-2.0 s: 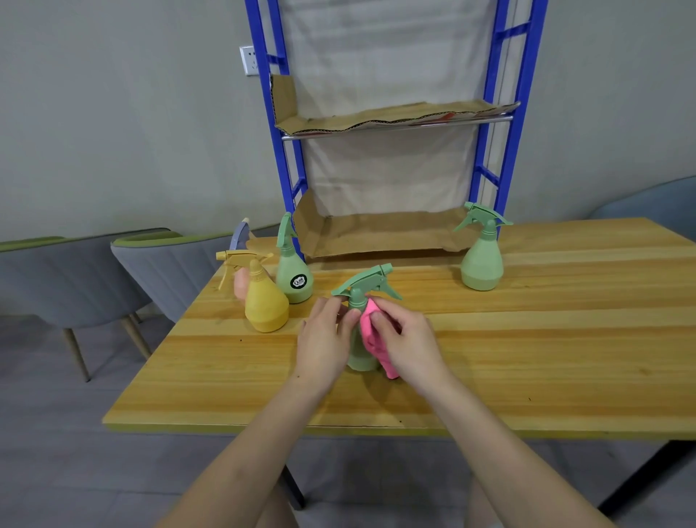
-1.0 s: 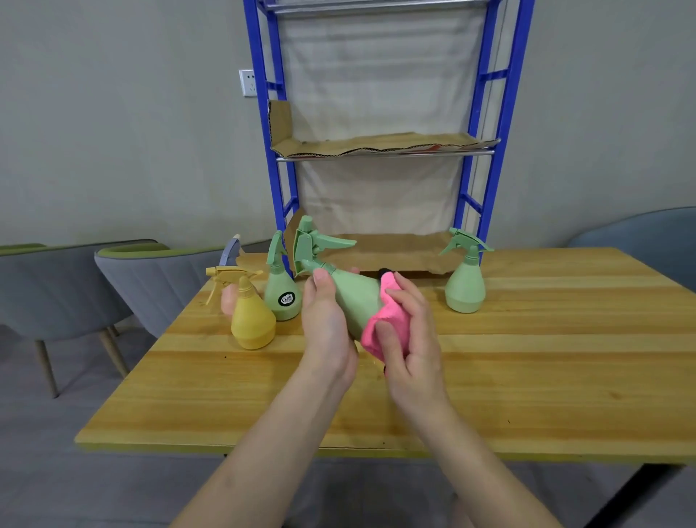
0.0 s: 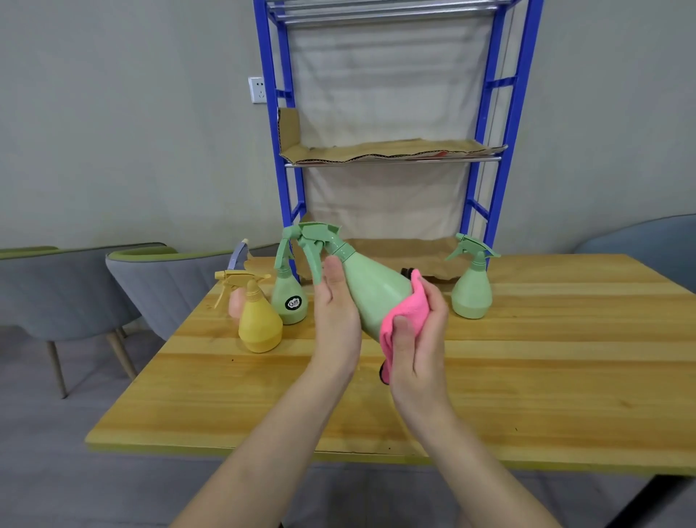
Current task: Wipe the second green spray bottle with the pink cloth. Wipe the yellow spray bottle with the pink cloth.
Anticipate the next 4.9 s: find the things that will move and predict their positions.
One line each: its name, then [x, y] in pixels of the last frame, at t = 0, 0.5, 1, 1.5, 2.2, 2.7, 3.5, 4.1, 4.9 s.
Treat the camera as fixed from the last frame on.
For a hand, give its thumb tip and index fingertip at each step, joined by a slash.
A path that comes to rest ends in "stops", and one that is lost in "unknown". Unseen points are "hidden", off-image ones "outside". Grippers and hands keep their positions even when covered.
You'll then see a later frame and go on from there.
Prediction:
green spray bottle: [368, 281] [369, 289] [367, 296] [360, 272] [383, 290] [442, 309] [496, 305] [488, 303] [488, 303]
pink cloth with black backing: [403, 320] [394, 344] [391, 329] [387, 311] [419, 342] [477, 344] [560, 342] [443, 324] [318, 303]
left hand: [330, 256]/[338, 249] [350, 253]/[351, 253] [345, 255]/[355, 265] [346, 256]/[364, 255] [394, 285]/[374, 269] [445, 312]/[428, 286] [510, 309]/[476, 290] [378, 307]/[372, 302] [215, 272]/[216, 269]
right hand: [401, 308]/[414, 275] [417, 297]/[396, 286] [405, 297]/[398, 277] [380, 313]/[399, 268] [425, 302]/[402, 312] [479, 316]/[478, 316] [570, 327]/[565, 313] [448, 308]/[457, 300] [324, 287]/[320, 278]

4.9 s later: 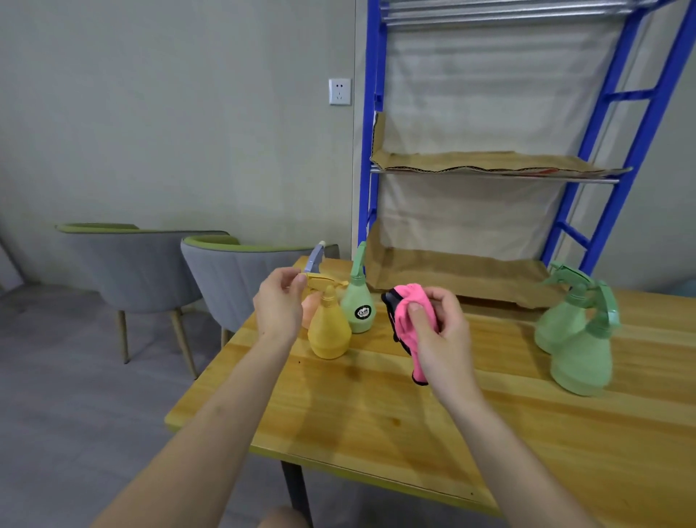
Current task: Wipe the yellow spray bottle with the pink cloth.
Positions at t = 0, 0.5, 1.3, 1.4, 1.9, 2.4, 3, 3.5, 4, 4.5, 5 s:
yellow spray bottle: [329, 323] [369, 328] [460, 387] stops
pink cloth with black backing: [409, 321] [450, 323] [496, 348] [489, 346] [498, 358] [485, 348] [542, 381] [478, 343] [478, 342] [470, 343] [479, 343]
left hand: [299, 274]/[298, 270] [336, 273]/[338, 270] [440, 329]/[447, 322] [440, 329]/[447, 321] [438, 329]/[443, 321] [442, 328]/[450, 321] [444, 329]/[452, 322] [444, 330]/[450, 328] stops
right hand: [416, 305]/[414, 296] [458, 306]/[457, 295] [480, 317]/[465, 316] [472, 314]/[459, 317] [466, 321]/[463, 331] [453, 321]/[454, 321] [507, 347]/[502, 352] [470, 353]/[457, 322] [470, 349]/[458, 324] [464, 352]/[458, 322] [475, 353]/[461, 322]

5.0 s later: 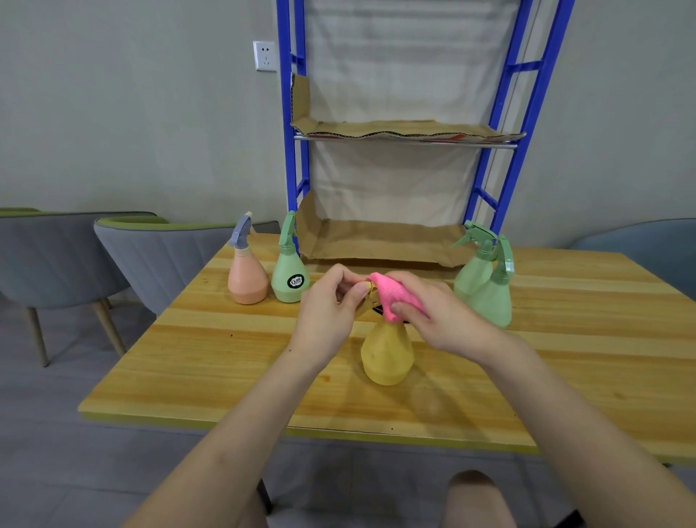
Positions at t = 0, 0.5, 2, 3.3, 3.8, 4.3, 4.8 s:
yellow spray bottle: [387, 341] [390, 341] [391, 339] [383, 355] [376, 346] stops
pink cloth with black backing: [395, 296] [396, 297] [414, 305] [422, 326] [424, 330] [392, 311] [391, 318]
left hand: [363, 284]/[365, 286] [366, 288]/[365, 291] [362, 281]/[369, 280] [378, 285]/[379, 277] [372, 289]/[390, 286] stops
right hand: [391, 305]/[378, 278] [390, 313]/[382, 281] [396, 305]/[397, 295] [417, 306]/[420, 292] [424, 312]/[421, 292] [389, 312]/[390, 295] [388, 317]/[387, 302]

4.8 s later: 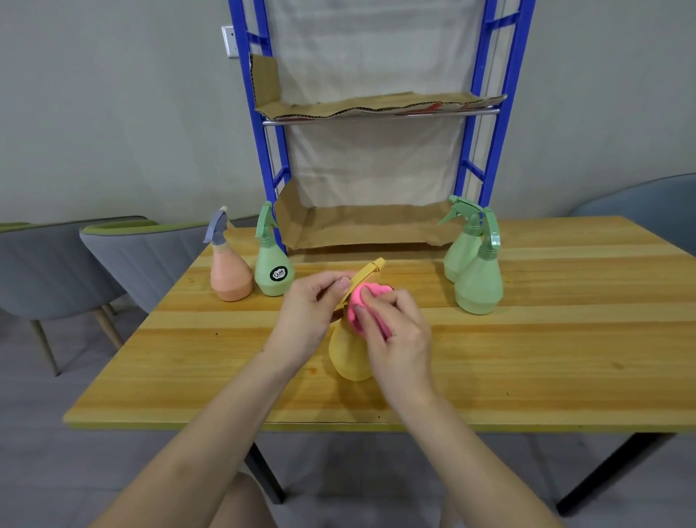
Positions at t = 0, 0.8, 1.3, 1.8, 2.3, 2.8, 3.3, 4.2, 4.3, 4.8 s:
pink cloth with black backing: [368, 305] [369, 326] [365, 328] [365, 330] [398, 341] [390, 308] [390, 309] [370, 350] [368, 345] [378, 354]
left hand: [344, 280]/[361, 273] [345, 278]/[358, 281] [348, 275]/[359, 284] [347, 276]/[358, 287] [351, 283]/[359, 277] [349, 279]/[355, 270] [348, 280]/[353, 270] [353, 313]/[349, 302] [353, 312]/[347, 300] [357, 306]/[347, 313]
right hand: [365, 304]/[363, 288] [362, 305]/[363, 298] [358, 306]/[361, 304] [359, 306]/[362, 304] [401, 307]/[400, 294] [387, 297]/[380, 285] [385, 298]/[381, 287] [384, 316]/[368, 302] [379, 317]/[366, 298] [378, 333]/[376, 305]

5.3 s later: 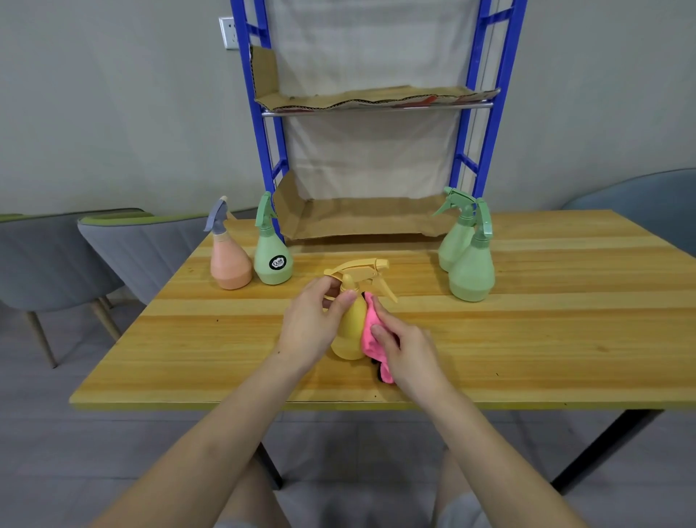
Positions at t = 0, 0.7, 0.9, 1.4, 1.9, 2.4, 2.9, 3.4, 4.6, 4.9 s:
pink cloth with black backing: [375, 337] [375, 333] [367, 329] [369, 329] [370, 328] [367, 324] [368, 325] [368, 327] [363, 324] [374, 336]
left hand: [353, 289]/[344, 293] [349, 295]/[340, 279] [350, 296]/[345, 278] [346, 300]/[343, 279] [346, 302]/[345, 285] [343, 307]/[338, 291] [338, 308]/[336, 292] [341, 312]/[336, 289] [335, 304]/[332, 283] [344, 300]/[334, 279]
right hand: [376, 324]/[373, 291] [372, 323]/[366, 309] [367, 305]/[363, 283] [368, 301]/[361, 281] [369, 301]/[359, 280] [366, 296]/[355, 279] [366, 295]/[355, 278] [366, 302]/[360, 282] [362, 300]/[358, 277] [371, 314]/[365, 296]

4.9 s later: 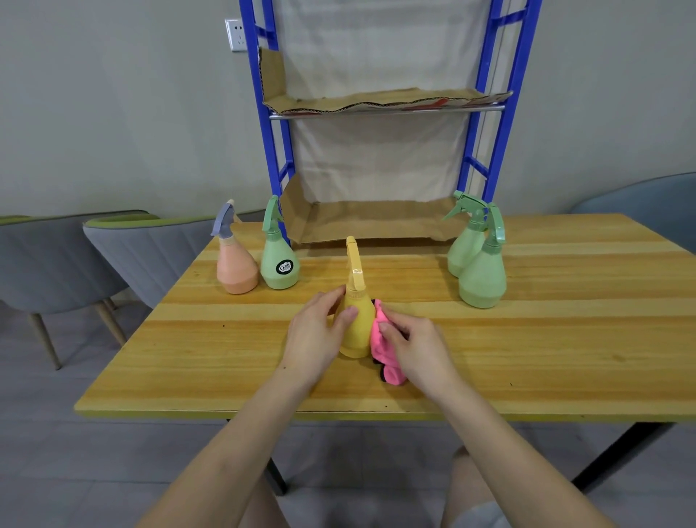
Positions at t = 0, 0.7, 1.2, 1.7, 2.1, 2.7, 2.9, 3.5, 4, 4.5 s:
yellow spray bottle: [358, 312] [353, 315] [355, 313] [348, 316] [347, 317] [338, 264] [342, 263] [344, 267] [352, 249] [349, 246]
pink cloth with black backing: [384, 344] [370, 322] [383, 341] [376, 344] [379, 338] [379, 286] [381, 294] [382, 312] [385, 280] [385, 277]
left hand: [354, 307]/[343, 285] [354, 307]/[350, 285] [346, 306]/[342, 287] [349, 305]/[337, 288] [350, 289]/[342, 286] [305, 235]/[329, 237] [301, 217]/[321, 227] [301, 224]/[339, 226] [326, 222]/[344, 233] [319, 229]/[342, 235]
right hand: [381, 321]/[375, 302] [366, 299]/[367, 273] [379, 319]/[372, 303] [376, 327]/[369, 305] [378, 316]/[372, 292] [374, 286]/[377, 255] [372, 283]/[380, 250] [397, 271]/[379, 264] [373, 278]/[389, 245] [375, 274]/[395, 236]

